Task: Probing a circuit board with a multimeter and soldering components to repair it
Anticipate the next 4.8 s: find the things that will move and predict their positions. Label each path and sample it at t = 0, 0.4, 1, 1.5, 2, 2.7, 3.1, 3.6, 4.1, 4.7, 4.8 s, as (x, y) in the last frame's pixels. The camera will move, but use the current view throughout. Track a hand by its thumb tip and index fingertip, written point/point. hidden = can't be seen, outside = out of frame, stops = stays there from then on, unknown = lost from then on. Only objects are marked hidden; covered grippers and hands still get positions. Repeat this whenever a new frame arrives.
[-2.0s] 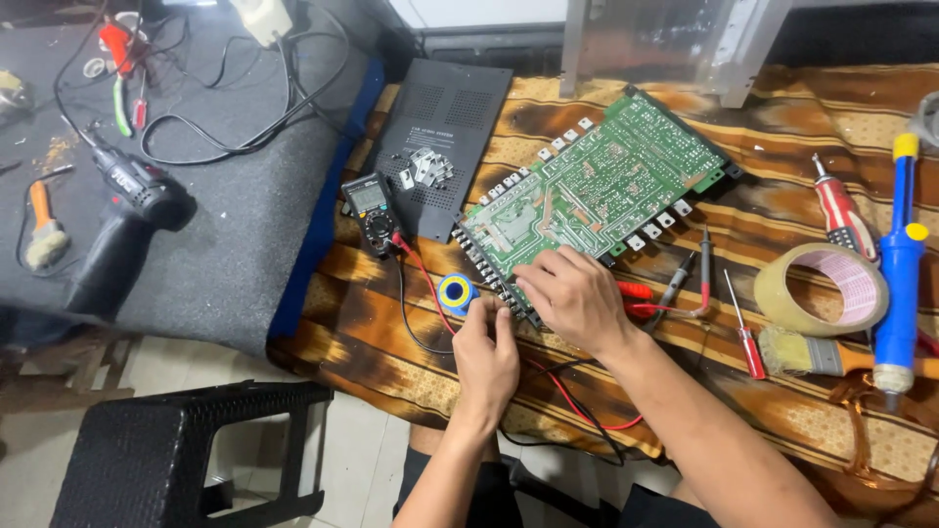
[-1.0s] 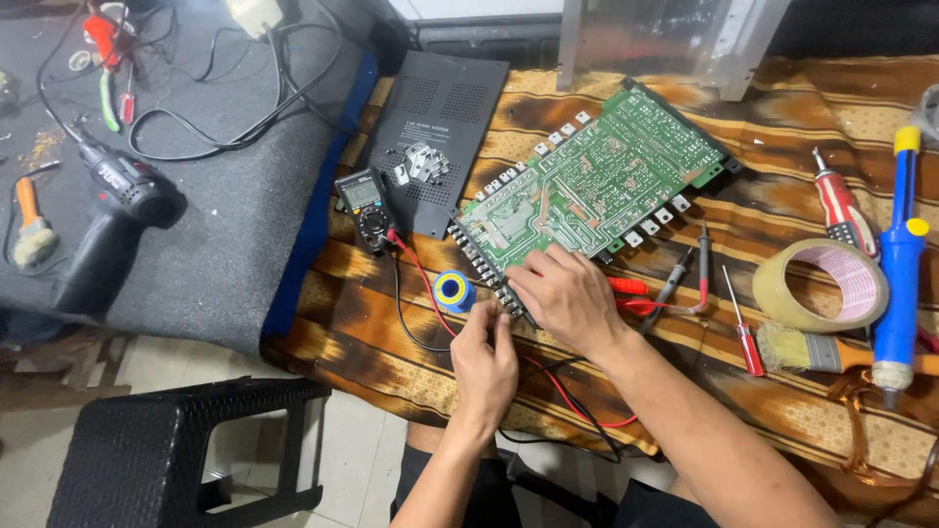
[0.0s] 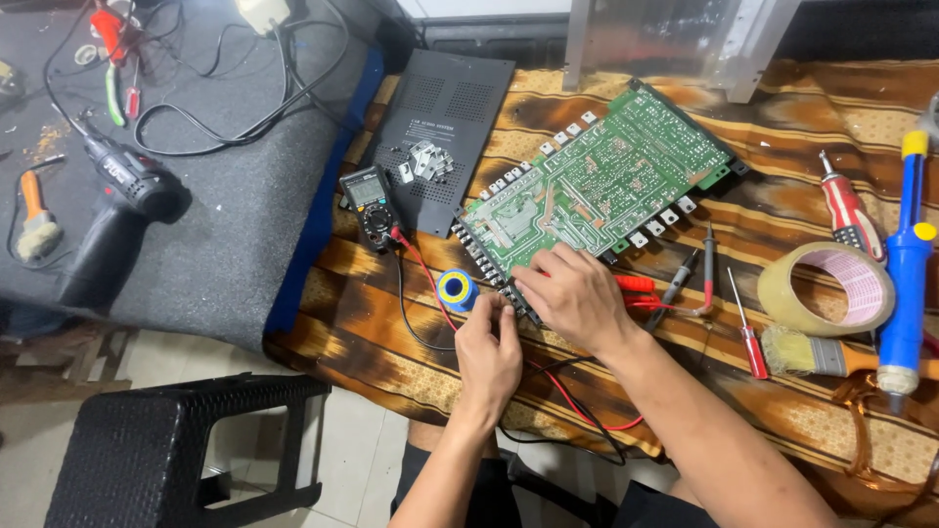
red utility knife: (627, 282) (625, 282) (629, 278) (626, 278) (627, 277) (627, 278) (630, 281) (627, 282) (661, 295) (639, 302) (570, 285)
left hand: (506, 308)/(511, 309) (509, 313)/(513, 313) (510, 308)/(513, 311) (514, 312)/(518, 315) (512, 311)/(516, 313) (512, 313)/(517, 313) (511, 311)/(516, 312) (512, 310)/(517, 311) (499, 305)/(501, 304) (500, 288)/(502, 292) (494, 276)/(493, 277)
right hand: (518, 276)/(509, 277) (517, 273)/(512, 275) (519, 272)/(514, 272) (518, 273)/(515, 277) (518, 274)/(515, 280) (520, 273)/(517, 278) (520, 272)/(515, 275) (518, 274)/(513, 277) (548, 259)/(545, 257) (521, 294)/(515, 298) (531, 279)/(525, 291)

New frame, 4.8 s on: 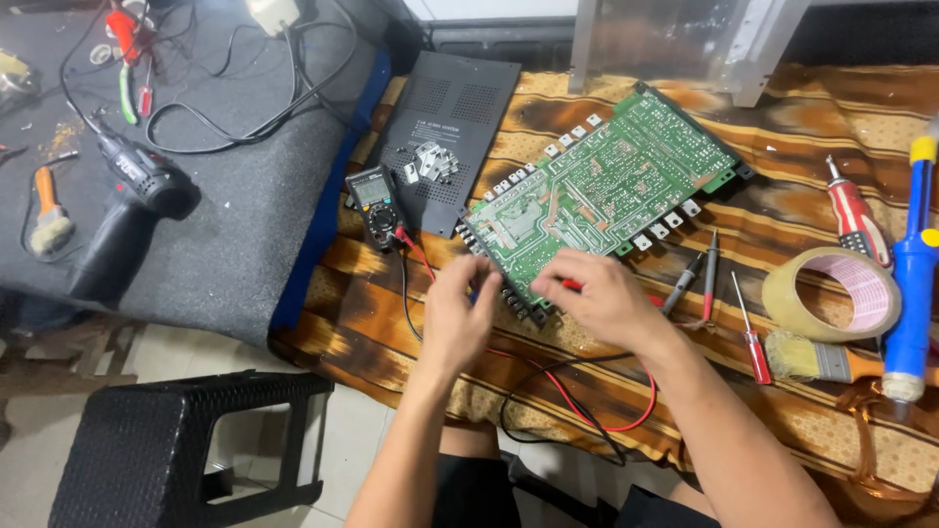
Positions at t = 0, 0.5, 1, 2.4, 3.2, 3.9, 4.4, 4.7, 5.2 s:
red utility knife: (575, 286) (647, 286) (649, 286) (629, 277) (615, 246) (599, 240) stops
left hand: (500, 277)/(498, 277) (494, 267)/(489, 269) (488, 271)/(485, 273) stops
right hand: (536, 280)/(530, 291) (533, 274)/(535, 267) (535, 269)/(537, 267) (520, 270)/(517, 264) (526, 250)/(515, 259) (519, 258)/(505, 270) (518, 261)/(502, 274) (518, 266)/(503, 277) (523, 272)/(508, 283)

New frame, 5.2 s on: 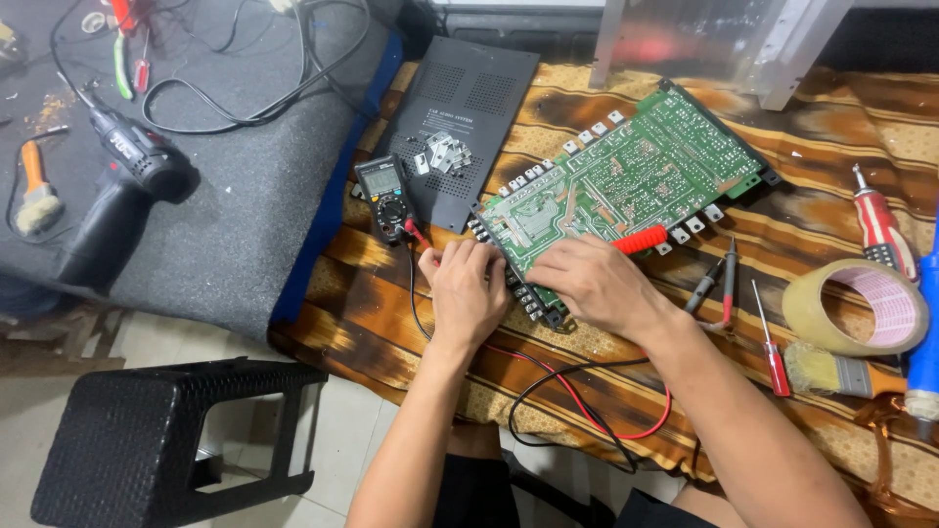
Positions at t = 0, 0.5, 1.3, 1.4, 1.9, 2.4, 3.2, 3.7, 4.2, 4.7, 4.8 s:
red utility knife: (627, 243) (634, 241) (622, 243) (622, 243) (622, 243) (626, 245) (621, 241) (622, 243) (736, 262) (631, 395) (633, 399)
left hand: (505, 260)/(497, 264) (505, 262)/(497, 263) (505, 259)/(497, 262) (504, 259)/(497, 262) (501, 255)/(496, 258) (496, 249)/(493, 250) (507, 254)/(499, 255) (503, 251)/(497, 255) (506, 248)/(505, 245) (521, 289)/(518, 290) (523, 295)/(519, 294)
right hand: (541, 272)/(524, 282) (547, 268)/(527, 273) (539, 263)/(520, 273) (538, 264)/(519, 271) (536, 268)/(519, 274) (536, 272)/(521, 277) (534, 261)/(515, 267) (537, 269)/(521, 277) (608, 233)/(592, 224) (553, 294)/(545, 299) (552, 293)/(543, 295)

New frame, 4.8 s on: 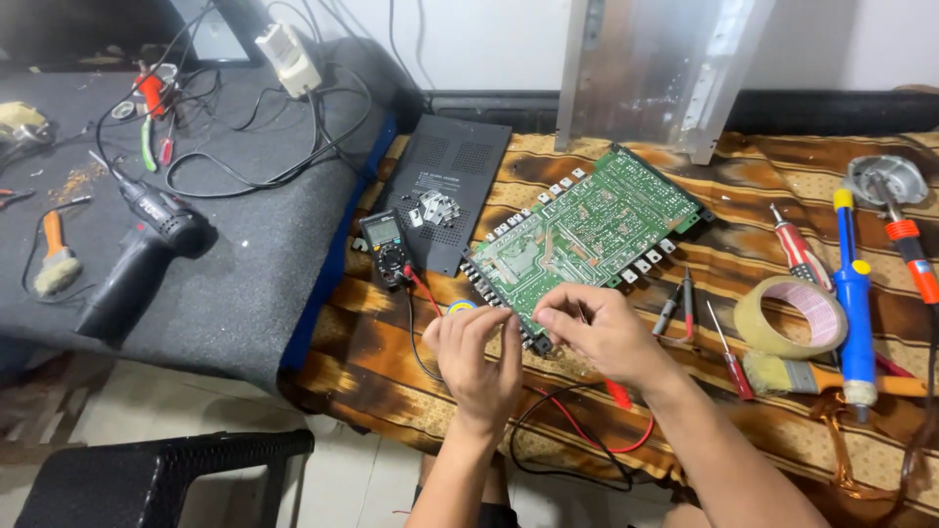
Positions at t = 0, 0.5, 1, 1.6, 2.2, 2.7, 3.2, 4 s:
red utility knife: (613, 387) (565, 312) (604, 291) (628, 337) (622, 334) (651, 341) (694, 354) (694, 354)
blue and yellow solder spool: (461, 307) (461, 307) (461, 307) (461, 307) (461, 307) (461, 307) (470, 313) (533, 272)
left hand: (514, 311)/(511, 309) (514, 313)/(514, 309) (507, 315)/(505, 313) (507, 315)/(505, 318) (503, 317)/(503, 320) (476, 326)/(480, 330) (443, 285)/(445, 287) (541, 246)/(543, 243)
right hand: (538, 312)/(530, 315) (527, 307)/(516, 309) (569, 282)/(583, 284) (533, 311)/(517, 299) (532, 316)/(513, 304) (553, 295)/(542, 282) (599, 308)/(599, 298) (836, 208)/(817, 210)

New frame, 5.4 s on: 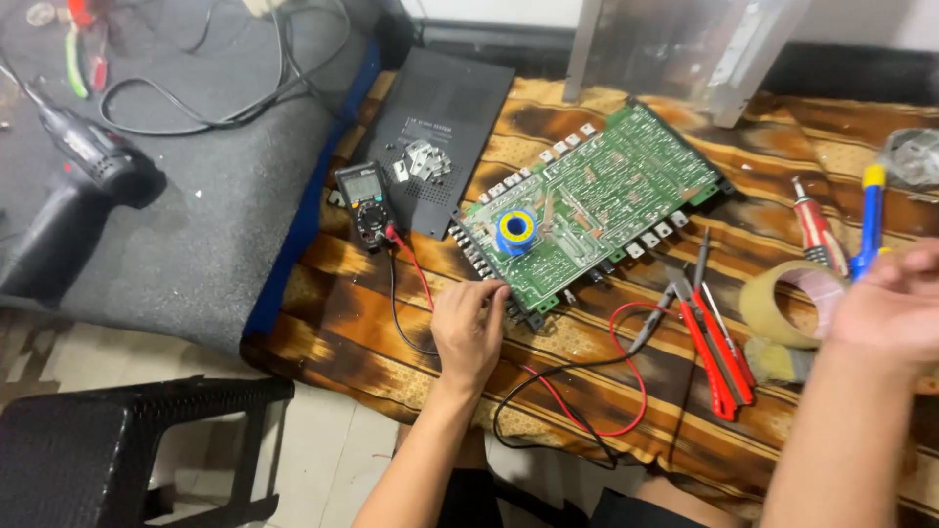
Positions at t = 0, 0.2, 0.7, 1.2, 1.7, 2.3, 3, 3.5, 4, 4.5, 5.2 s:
orange and black soldering iron: hidden (734, 250) (650, 277) (641, 285) (639, 284) (637, 284) stops
right hand: outside/(937, 248) (786, 261)/(763, 240) (674, 269)/(654, 270) (667, 269)/(642, 274) (662, 269)/(638, 272) (657, 268)/(634, 268) (653, 266)/(631, 268) stops

